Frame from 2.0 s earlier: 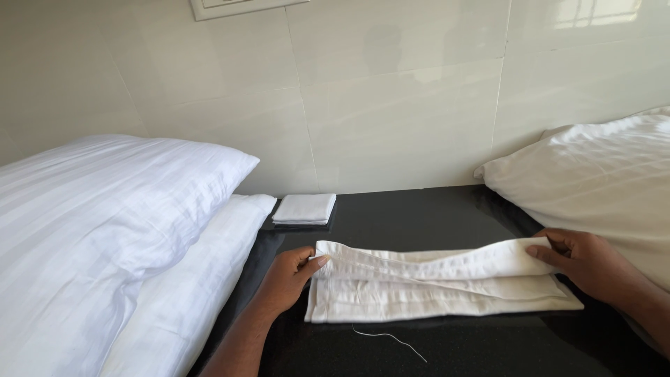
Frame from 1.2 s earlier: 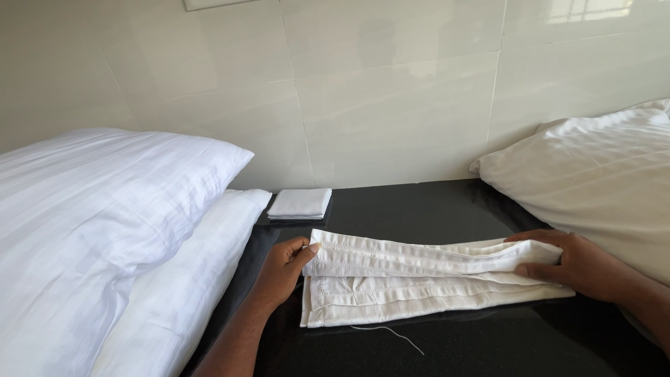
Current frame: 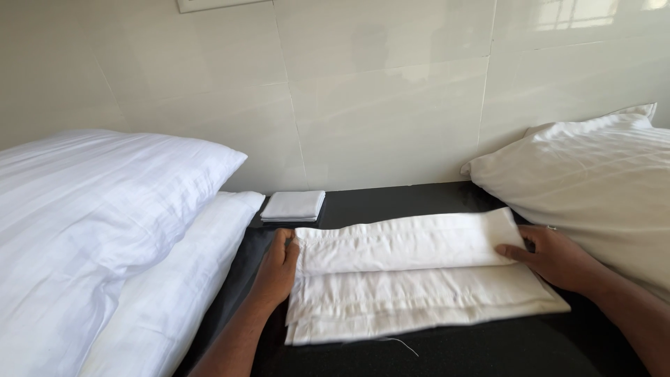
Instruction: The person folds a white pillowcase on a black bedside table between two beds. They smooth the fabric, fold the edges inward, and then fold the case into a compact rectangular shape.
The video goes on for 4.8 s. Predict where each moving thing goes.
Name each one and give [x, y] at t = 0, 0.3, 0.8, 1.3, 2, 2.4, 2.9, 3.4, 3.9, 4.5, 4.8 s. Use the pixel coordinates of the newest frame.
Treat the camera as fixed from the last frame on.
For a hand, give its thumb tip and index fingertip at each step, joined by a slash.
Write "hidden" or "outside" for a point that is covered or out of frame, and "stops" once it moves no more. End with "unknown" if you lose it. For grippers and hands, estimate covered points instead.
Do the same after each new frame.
white pillowcase: [414, 275] [416, 298] [413, 287] [418, 292] [416, 294] [416, 291] [417, 291] [416, 291] [405, 257] stops
left hand: [296, 242]/[296, 242] [293, 240]/[291, 240] [308, 257]/[302, 226] [323, 267]/[321, 231] [321, 267]/[319, 234] [322, 265]/[319, 236] [317, 259]/[317, 245] [318, 286]/[313, 268] [364, 284]/[360, 259] [344, 298]/[355, 272] [329, 303]/[352, 274]
right hand: [496, 249]/[509, 250] [503, 231]/[508, 229] [501, 237]/[490, 222] [477, 261]/[462, 241] [483, 267]/[465, 248] [497, 231]/[500, 227] [590, 188]/[618, 161] [468, 290]/[455, 261] [444, 264]/[446, 236] [437, 301]/[420, 257] [438, 289]/[421, 259]

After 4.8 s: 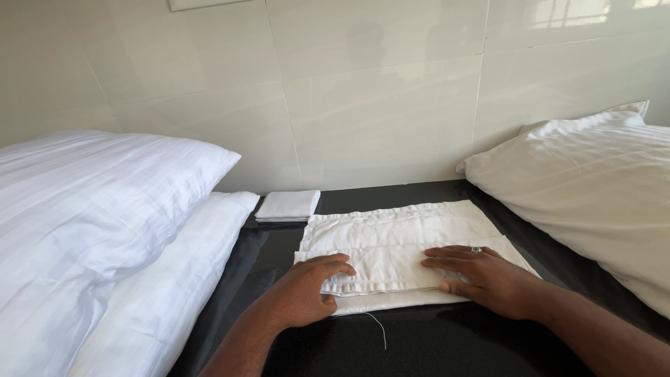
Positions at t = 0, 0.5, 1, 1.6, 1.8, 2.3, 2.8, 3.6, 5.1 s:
white pillowcase: [405, 257] [403, 255] [404, 257] [421, 272] [423, 293] [430, 292] [423, 293] [419, 296] [424, 288]
left hand: [328, 306]/[351, 276] [331, 270]/[333, 260] [328, 249]/[326, 242] [306, 275]/[326, 272] [292, 226]/[311, 242] [333, 265]/[315, 246] [354, 327]/[355, 270] [355, 330]/[354, 271] [369, 323]/[368, 266]
right hand: [438, 290]/[421, 261] [447, 291]/[431, 259] [476, 276]/[452, 253] [533, 238]/[517, 249] [526, 223]/[509, 249] [502, 271]/[509, 249] [453, 271]/[450, 261] [455, 264]/[451, 231] [444, 242]/[457, 216]

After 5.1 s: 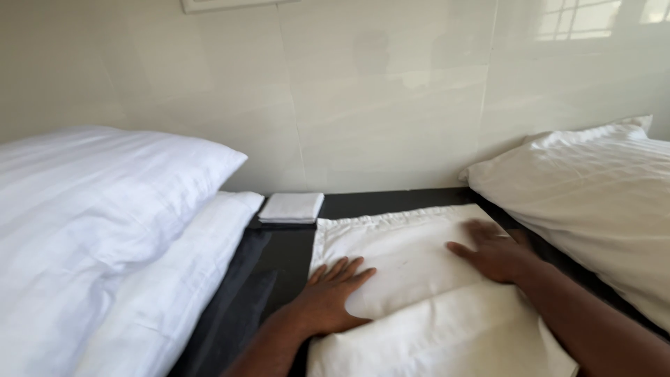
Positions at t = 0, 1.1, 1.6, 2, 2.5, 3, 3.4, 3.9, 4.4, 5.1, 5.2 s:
white pillowcase: [429, 293] [422, 289] [399, 278] [418, 265] [417, 274] [414, 269] [417, 273] [421, 271] [425, 270] [426, 282] [426, 286]
left hand: [374, 327]/[373, 270] [382, 312]/[357, 264] [374, 289]/[324, 256] [365, 285]/[310, 293] [365, 330]/[364, 301] [372, 327]/[365, 312] [369, 304]/[367, 296] [321, 282]/[315, 271] [284, 234]/[284, 241] [295, 264]/[290, 235] [306, 274]/[299, 241]
right hand: [449, 248]/[462, 223] [447, 268]/[456, 242] [408, 340]/[393, 271] [463, 279]/[459, 244] [458, 288]/[459, 273] [440, 346]/[439, 326] [446, 299]/[436, 286] [535, 249]/[529, 237] [555, 206]/[555, 217] [559, 213]/[554, 205] [532, 231]/[516, 224]

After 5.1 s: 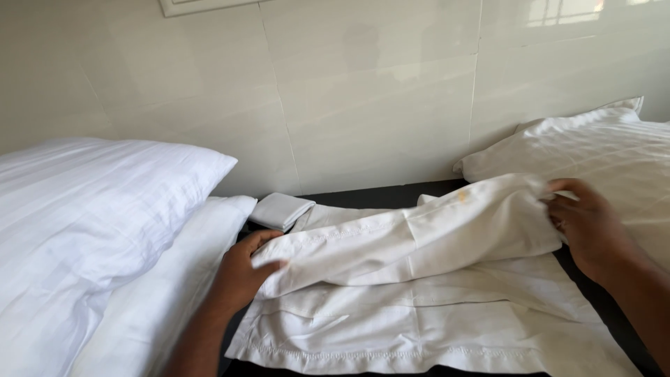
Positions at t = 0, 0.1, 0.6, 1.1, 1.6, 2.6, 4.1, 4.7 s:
white pillowcase: [419, 278] [419, 281] [419, 306] [428, 260] [424, 283] [422, 281] [419, 284] [417, 274]
left hand: [288, 265]/[282, 236] [300, 274]/[292, 242] [292, 333]/[303, 319] [292, 228]/[262, 188] [334, 291]/[329, 273] [301, 280]/[299, 243] [281, 240]/[253, 208] [376, 331]/[364, 275]
right hand: [546, 204]/[542, 196] [521, 223]/[505, 216] [501, 290]/[502, 287] [517, 198]/[534, 151] [469, 272]/[468, 259] [514, 241]/[528, 218] [504, 215]/[519, 179] [455, 290]/[450, 255]

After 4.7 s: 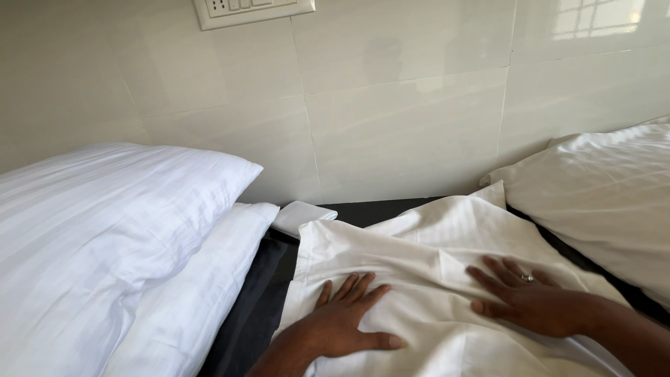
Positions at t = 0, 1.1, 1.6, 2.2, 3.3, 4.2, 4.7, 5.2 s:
white pillowcase: [440, 288] [420, 270] [430, 274] [436, 283] [427, 301] [428, 292] [426, 275] [418, 274]
left hand: [396, 347]/[383, 287] [368, 286]/[355, 254] [414, 364]/[416, 315] [386, 326]/[384, 320] [426, 336]/[414, 312] [325, 281]/[331, 267] [285, 275]/[281, 272] [286, 272]/[291, 272]
right hand: [480, 307]/[475, 269] [452, 254]/[449, 234] [471, 317]/[457, 284] [464, 338]/[441, 301] [443, 314]/[432, 302] [502, 298]/[490, 281] [558, 277]/[585, 272] [541, 274]/[540, 263]

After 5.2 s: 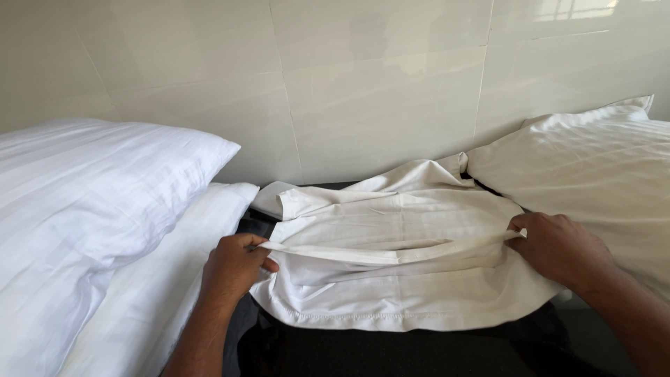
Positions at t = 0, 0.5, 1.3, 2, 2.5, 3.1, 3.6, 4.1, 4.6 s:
white pillowcase: [398, 249] [391, 223] [409, 218] [417, 227] [414, 231] [410, 234] [411, 233] [407, 235] [414, 243]
left hand: [265, 249]/[271, 249] [288, 226]/[281, 219] [290, 237]/[292, 236] [372, 279]/[355, 273] [384, 308]/[374, 279] [380, 315]/[379, 277] [367, 292]/[371, 275] [324, 271]/[336, 246] [338, 269]/[336, 269]
right hand: [514, 247]/[513, 238] [527, 210]/[513, 204] [544, 242]/[545, 243] [411, 311]/[402, 255] [427, 285]/[417, 272] [429, 270]/[419, 271] [404, 263]/[400, 255] [437, 267]/[431, 245] [443, 253]/[435, 245]

